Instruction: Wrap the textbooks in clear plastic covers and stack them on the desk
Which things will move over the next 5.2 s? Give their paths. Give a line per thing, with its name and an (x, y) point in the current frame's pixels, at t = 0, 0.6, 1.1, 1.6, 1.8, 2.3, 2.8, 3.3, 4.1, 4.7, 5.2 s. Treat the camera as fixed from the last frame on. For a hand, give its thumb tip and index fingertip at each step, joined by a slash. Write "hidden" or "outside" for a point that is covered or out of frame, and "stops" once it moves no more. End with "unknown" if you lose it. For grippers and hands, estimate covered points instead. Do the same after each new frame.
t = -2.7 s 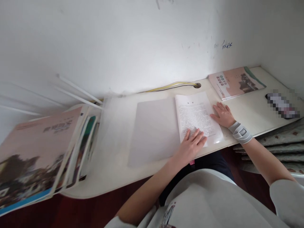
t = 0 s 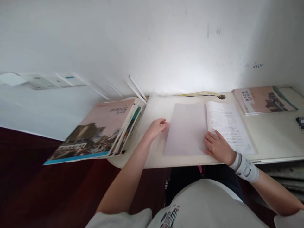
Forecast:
white and green calligraphy textbook: (211, 127) (209, 127) (217, 126) (219, 132) (219, 133) (222, 132) (219, 131) (221, 129) stops
clear plastic book cover: (202, 129) (200, 129) (203, 123) (189, 132) (189, 133) (192, 131) (191, 130) (194, 129) stops
left hand: (168, 124)/(167, 120) (168, 124)/(165, 127) (191, 108)/(188, 113) (149, 130)/(144, 125) (185, 138)/(184, 126) (205, 142)/(197, 131) (202, 142)/(197, 131) (205, 143)/(200, 131) (206, 142)/(201, 131) (213, 161)/(206, 139) (212, 158)/(209, 139)
right hand: (204, 150)/(202, 141) (204, 149)/(202, 141) (228, 107)/(207, 113) (236, 133)/(234, 129) (235, 133)/(233, 130) (236, 133)/(235, 130) (237, 132)/(237, 121) (240, 132)/(239, 119) (241, 130)/(237, 124) (243, 131)/(240, 130) (239, 133)/(238, 127)

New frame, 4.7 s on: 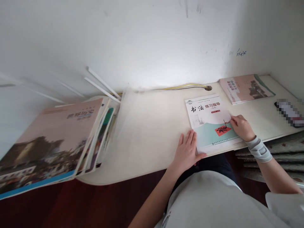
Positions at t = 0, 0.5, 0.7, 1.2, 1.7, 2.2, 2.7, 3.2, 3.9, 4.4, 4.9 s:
white and green calligraphy textbook: (212, 124) (212, 123) (211, 123) (214, 123) (213, 122) (211, 122) (214, 121) (212, 122) (203, 123) stops
clear plastic book cover: (183, 127) (183, 125) (184, 125) (186, 124) (185, 124) (187, 125) (187, 125) (187, 125) (168, 128) (164, 130) (166, 129)
left hand: (206, 154)/(197, 133) (204, 151)/(199, 134) (203, 151)/(200, 134) (204, 151)/(197, 131) (204, 150)/(197, 130) (210, 141)/(208, 131) (220, 128)/(218, 133) (193, 132)/(193, 136) (168, 148)/(162, 135) (170, 148)/(163, 136) (170, 148)/(168, 138)
right hand: (232, 121)/(229, 120) (228, 124)/(227, 117) (221, 129)/(220, 119) (228, 120)/(229, 115) (226, 116)/(228, 109) (231, 120)/(224, 110) (221, 130)/(218, 117) (206, 149)/(205, 128) (183, 150)/(177, 146) (181, 152)/(174, 147) (188, 149)/(181, 142)

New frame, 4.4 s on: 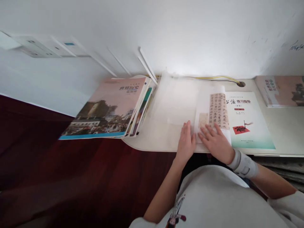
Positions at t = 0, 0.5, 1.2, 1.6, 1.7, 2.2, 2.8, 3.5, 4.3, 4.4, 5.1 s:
left hand: (195, 134)/(191, 121) (196, 134)/(194, 125) (199, 135)/(195, 126) (195, 132)/(197, 130) (194, 132)/(196, 131) (196, 136)/(195, 128) (192, 132)/(194, 133) (192, 131)/(192, 134) (195, 135)/(198, 130) stops
right hand: (205, 141)/(200, 134) (212, 139)/(206, 132) (209, 135)/(206, 129) (208, 136)/(205, 129) (207, 137)/(204, 130) (212, 137)/(208, 130) (209, 138)/(206, 131) (205, 140)/(202, 133) (209, 95)/(212, 84) (209, 96)/(212, 85) (208, 97)/(209, 89)

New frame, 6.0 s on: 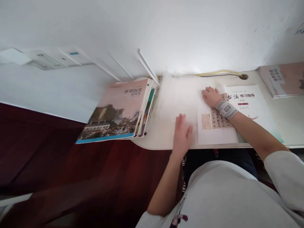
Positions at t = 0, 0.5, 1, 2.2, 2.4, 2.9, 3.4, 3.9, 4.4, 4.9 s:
white and green calligraphy textbook: (231, 118) (230, 116) (230, 117) (228, 117) (229, 117) (230, 115) (227, 115) (224, 116) stops
left hand: (191, 127)/(186, 116) (175, 125)/(178, 124) (182, 111)/(187, 109) unknown
right hand: (204, 96)/(202, 92) (203, 99)/(202, 93) (209, 99)/(208, 92) (210, 100)/(209, 94) (212, 97)/(211, 90) (213, 95)/(215, 85) (214, 97)/(214, 86) (210, 99)/(211, 87) (207, 103)/(208, 90) (207, 108)/(204, 96)

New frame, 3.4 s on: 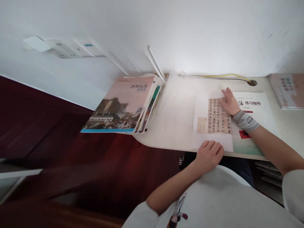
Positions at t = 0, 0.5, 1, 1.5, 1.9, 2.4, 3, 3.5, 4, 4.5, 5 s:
left hand: (219, 149)/(220, 149) (214, 151)/(215, 149) (213, 152)/(214, 152) (211, 152)/(213, 150) (211, 151)/(212, 152) (200, 139)/(201, 133) (188, 105)/(184, 91) (184, 98)/(181, 90) (189, 95)/(183, 83) (180, 95)/(176, 83) (175, 140)/(176, 143)
right hand: (219, 101)/(220, 90) (214, 103)/(216, 91) (211, 107)/(212, 94) (209, 112)/(209, 99) (213, 104)/(215, 94) (211, 108)/(215, 96) (210, 112)/(211, 100) unknown

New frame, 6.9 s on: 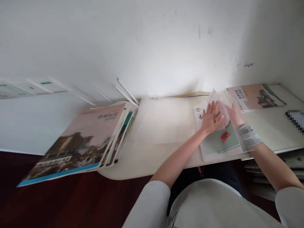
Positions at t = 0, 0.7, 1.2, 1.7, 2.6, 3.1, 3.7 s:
white and green calligraphy textbook: (219, 132) (223, 130) (223, 129) (223, 129) (223, 128) (220, 136) (224, 137)
clear plastic book cover: (224, 127) (227, 128) (225, 126) (225, 126) (226, 126) (222, 136) (225, 138)
left hand: (224, 115)/(220, 103) (224, 118)/(220, 106) (201, 106)/(202, 104) (198, 106)/(200, 108) (198, 107)/(199, 108) (197, 110)/(195, 111) (214, 108)/(213, 107)
right hand: (234, 102)/(217, 104) (241, 110)/(234, 109) (225, 103)/(224, 97) (225, 99)/(225, 101) (225, 96)/(227, 99) (246, 108)/(246, 113) (256, 135)/(255, 128)

